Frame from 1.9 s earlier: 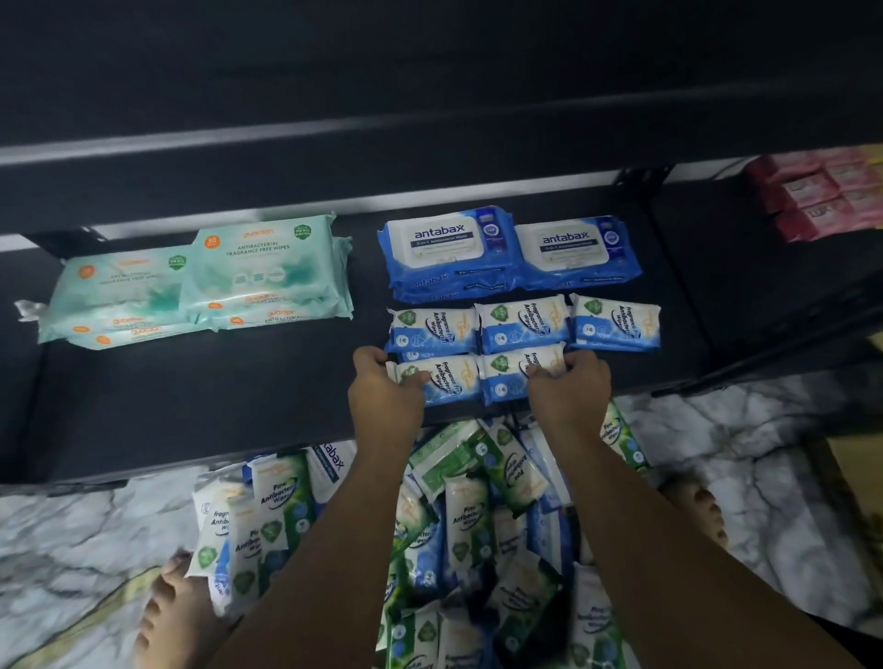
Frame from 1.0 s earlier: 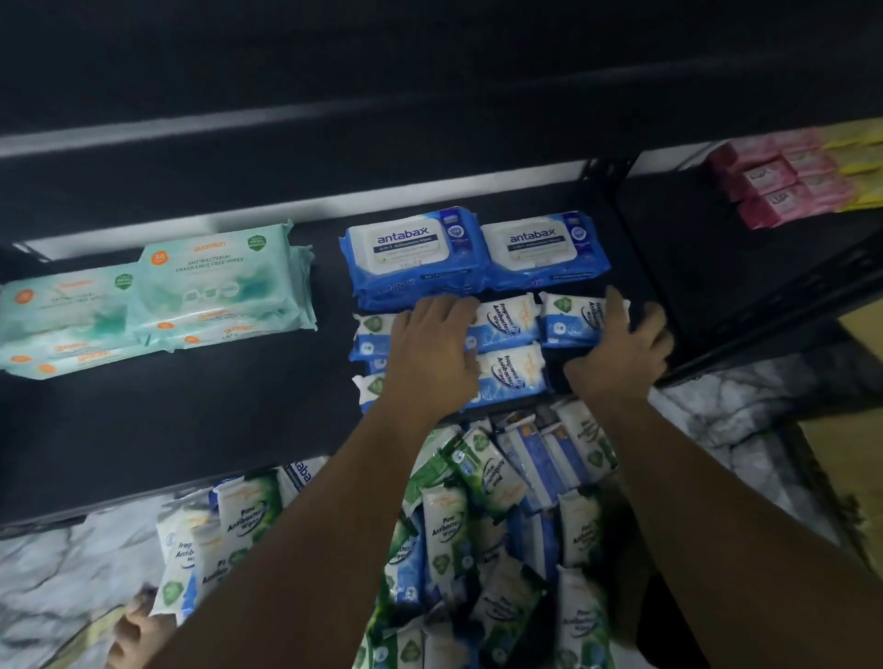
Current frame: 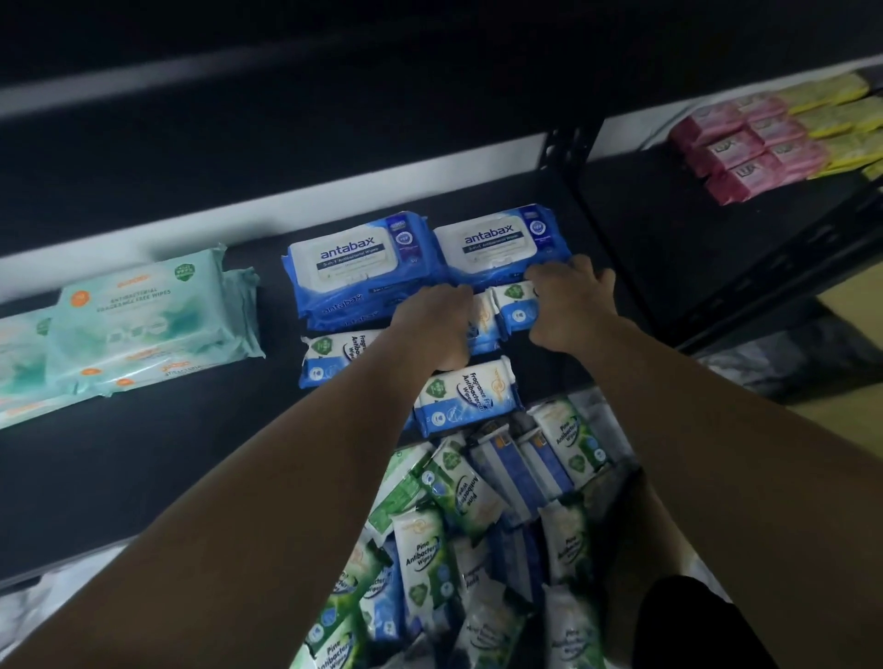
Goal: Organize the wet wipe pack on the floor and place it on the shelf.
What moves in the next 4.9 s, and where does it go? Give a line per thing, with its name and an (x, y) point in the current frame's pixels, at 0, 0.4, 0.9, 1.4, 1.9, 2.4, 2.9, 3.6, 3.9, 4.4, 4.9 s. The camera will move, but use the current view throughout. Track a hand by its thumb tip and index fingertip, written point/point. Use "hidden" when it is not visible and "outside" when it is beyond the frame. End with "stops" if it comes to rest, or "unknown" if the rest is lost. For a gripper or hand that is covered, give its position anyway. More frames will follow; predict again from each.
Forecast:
small blue wipe pack: (381, 414) (381, 414) (381, 414) (381, 414) (376, 408) (357, 413) stops
small blue wipe pack: (339, 356) (339, 356) (362, 353) (357, 346) stops
small blue wipe pack: (479, 323) (459, 326) (437, 335) (442, 326) (448, 321) stops
small blue wipe pack: (519, 308) (514, 308) (543, 303) stops
small blue wipe pack: (382, 601) (382, 601) (382, 601) (382, 601) (382, 601) (382, 601) (382, 601) (393, 592) (379, 622) (407, 645) (446, 602)
small blue wipe pack: (520, 559) (520, 559) (520, 559) (520, 559) (520, 559) (520, 559) (520, 559) (507, 559) (529, 578) (588, 619) (617, 574)
left hand: (457, 350)/(463, 304) (445, 339)/(430, 277) (347, 380)/(348, 327) (348, 377)/(324, 315) (356, 447)/(355, 414) (336, 480)/(323, 466) (379, 626)/(363, 609) (418, 628)/(371, 602) outside/(361, 621) outside/(399, 638) outside/(440, 590)
right hand: (535, 331)/(531, 286) (523, 346)/(523, 261) (464, 358)/(434, 298) (466, 362)/(455, 278) (470, 430)/(451, 394) (502, 476)/(510, 427) (515, 598)/(513, 593) (496, 580)/(520, 568) (526, 600)/(532, 610) (630, 597)/(619, 570) (628, 580)/(657, 548)

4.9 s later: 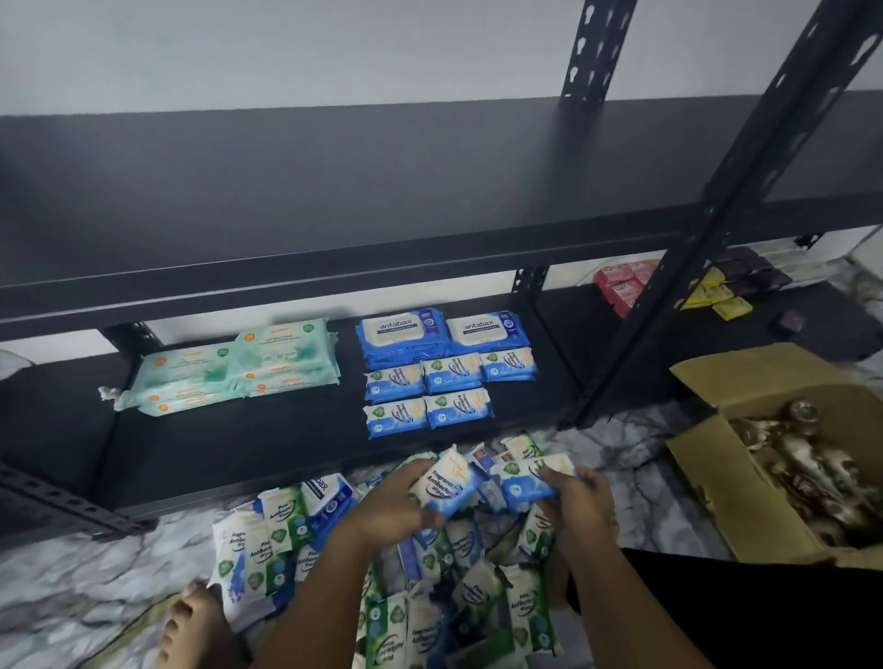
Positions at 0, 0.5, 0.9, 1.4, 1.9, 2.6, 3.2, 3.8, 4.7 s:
small blue wipe pack: (446, 483) (467, 394) (464, 399) stops
small blue wipe pack: (534, 479) (528, 396) (515, 393) stops
small blue wipe pack: (483, 466) (483, 466) (483, 466) (483, 466) (483, 466) (467, 467) (418, 471) (399, 498) (397, 409)
small blue wipe pack: (512, 477) (512, 477) (512, 477) (512, 477) (512, 477) (510, 475) (490, 455) (488, 484) (488, 405)
left hand: (440, 521)/(443, 471) (457, 409)/(461, 382) (453, 409)/(456, 386) (427, 437)/(429, 438) (502, 457)/(458, 442) (472, 468)/(456, 446) (407, 455)/(395, 434) (415, 476)/(411, 464) (387, 402)/(372, 399)
right hand: (535, 470)/(555, 468) (530, 390)/(554, 395) (520, 389)/(537, 393) (543, 423)/(548, 426) (518, 493)/(524, 483) (515, 502)/(524, 483) (481, 483)/(473, 464) (483, 471)/(491, 463) (490, 404)/(512, 401)

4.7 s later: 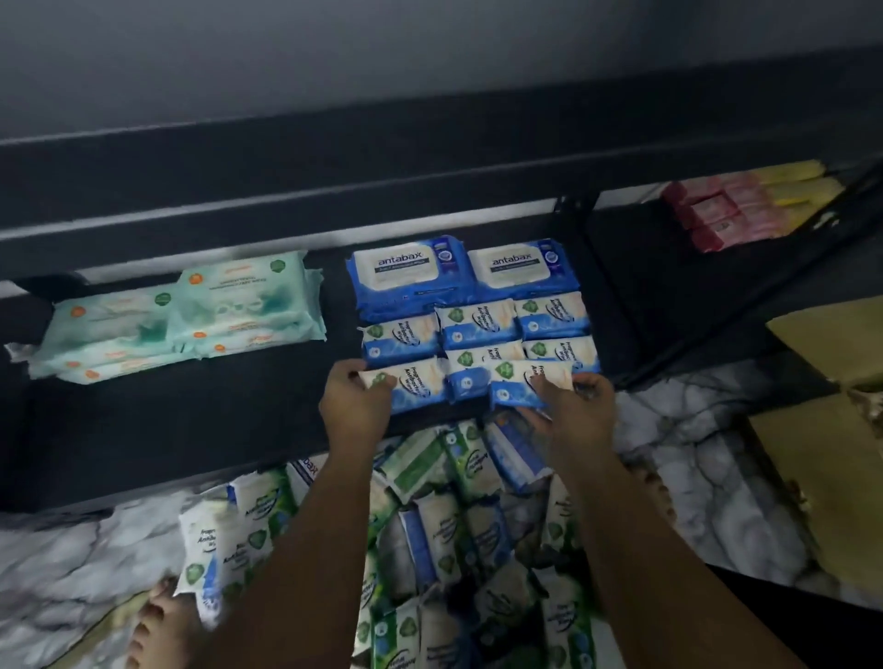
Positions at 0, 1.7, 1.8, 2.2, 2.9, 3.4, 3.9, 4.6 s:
small blue wipe pack: (530, 382) (566, 352) stops
small green wipe pack: hidden (397, 668) (397, 668) (397, 668) (383, 612) (288, 626) (91, 521) (135, 433)
small green wipe pack: hidden (501, 603) (501, 603) (501, 603) (501, 568) (416, 559) (228, 484) (225, 411)
right hand: (533, 381)/(563, 379) (531, 559)/(528, 546) (526, 561)/(525, 543) (493, 602)/(495, 547) (507, 573)/(508, 533) (444, 551)/(464, 509) (253, 470)/(286, 455) (239, 435)/(264, 394)

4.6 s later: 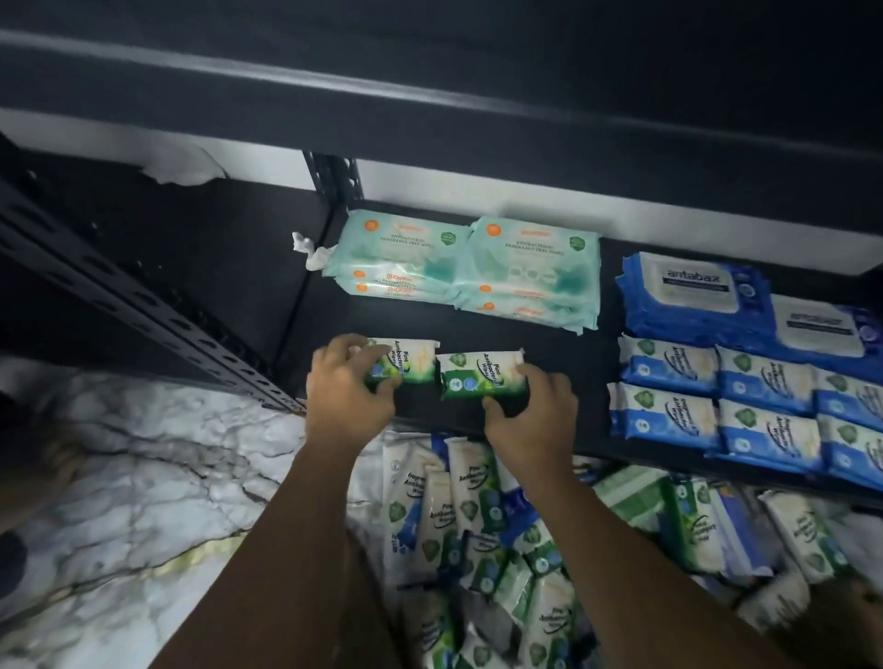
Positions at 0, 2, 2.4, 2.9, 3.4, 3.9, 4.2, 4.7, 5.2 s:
small green wipe pack: (397, 360) (376, 315) stops
small green wipe pack: (481, 372) (464, 335) (464, 335) (464, 335) (464, 335) (464, 335) (464, 335) (464, 335) hidden
small green wipe pack: hidden outside outside outside outside (518, 649) (537, 650) (491, 434) (462, 328)
small green wipe pack: (637, 588) (637, 588) (639, 571) (700, 613) outside (681, 659) (660, 618) (606, 449) (544, 341)
left hand: (388, 377)/(382, 349) outside (521, 637)/outside (518, 666)/outside outside/(526, 637) (560, 661)/(525, 628) (539, 607)/(535, 584) (502, 457)/(481, 421) (446, 307)/(420, 305)
right hand: (486, 401)/(518, 369) outside (618, 604)/(657, 604) (651, 646)/(672, 628) outside/(673, 660) (690, 666)/(728, 630) (693, 641)/(702, 608) (641, 457)/(643, 446) (562, 345)/(580, 344)

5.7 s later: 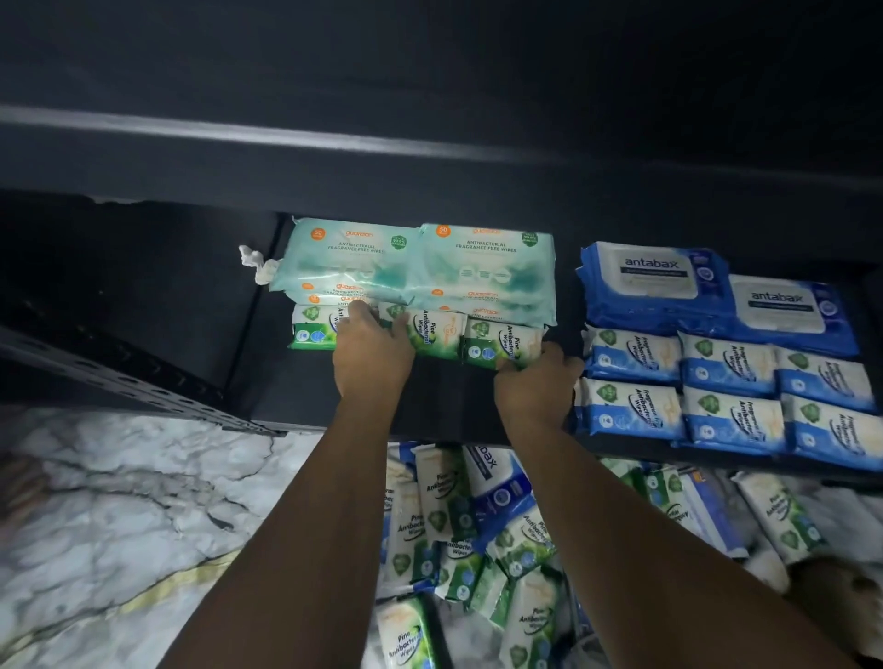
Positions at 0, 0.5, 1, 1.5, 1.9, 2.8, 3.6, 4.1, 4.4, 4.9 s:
small green wipe pack: (523, 539) (523, 539) (523, 539) (523, 539) (542, 544) (461, 566) (318, 319) (336, 317) (327, 321) (327, 321)
small green wipe pack: (672, 499) (672, 499) (672, 499) (672, 499) (694, 540) (599, 560) (501, 349) (507, 342) stops
left hand: (401, 312)/(374, 321) (408, 419)/(408, 436) (530, 586)/(504, 531) (548, 574)/(519, 515) (534, 592)/(516, 534) (431, 598)/(409, 572) (264, 315)/(259, 296) (309, 324)/(305, 293) (438, 376)/(439, 339) (438, 375)/(431, 338)
right hand: (506, 361)/(539, 350) (592, 474)/(594, 458) (670, 584)/(681, 580) (646, 542)/(688, 531) (665, 568)/(689, 570) (644, 577)/(654, 556) (528, 361)/(541, 348) (535, 350)/(547, 344) (531, 344)/(543, 342) (539, 351)/(567, 339)

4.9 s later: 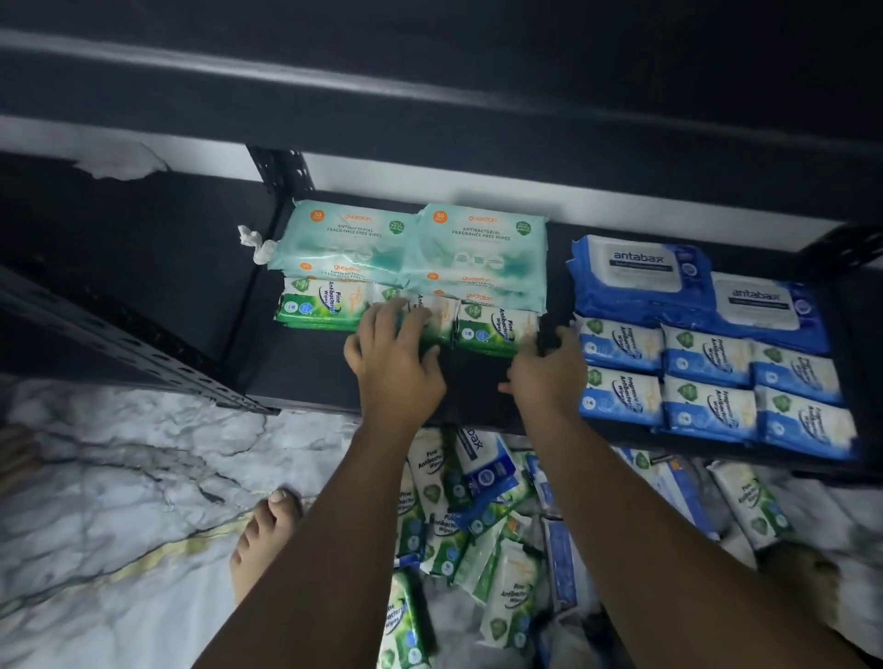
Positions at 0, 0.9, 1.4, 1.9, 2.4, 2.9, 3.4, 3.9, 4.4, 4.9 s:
small green wipe pack: (402, 624) (393, 615) (389, 611) (409, 647) (434, 651) (370, 453) (331, 357) (330, 349) (321, 354) (321, 354)
small green wipe pack: (510, 596) (510, 593) (507, 590) (527, 636) (561, 637) (489, 463) (425, 366) (407, 364) stops
right hand: (529, 336)/(555, 327) (527, 602)/(528, 602) (496, 584)/(523, 572) (532, 622)/(552, 597) (588, 632)/(592, 643) (511, 485)/(535, 446) (446, 366)/(461, 358) (428, 362)/(440, 376) (548, 507)/(551, 501) (515, 604)/(514, 580)

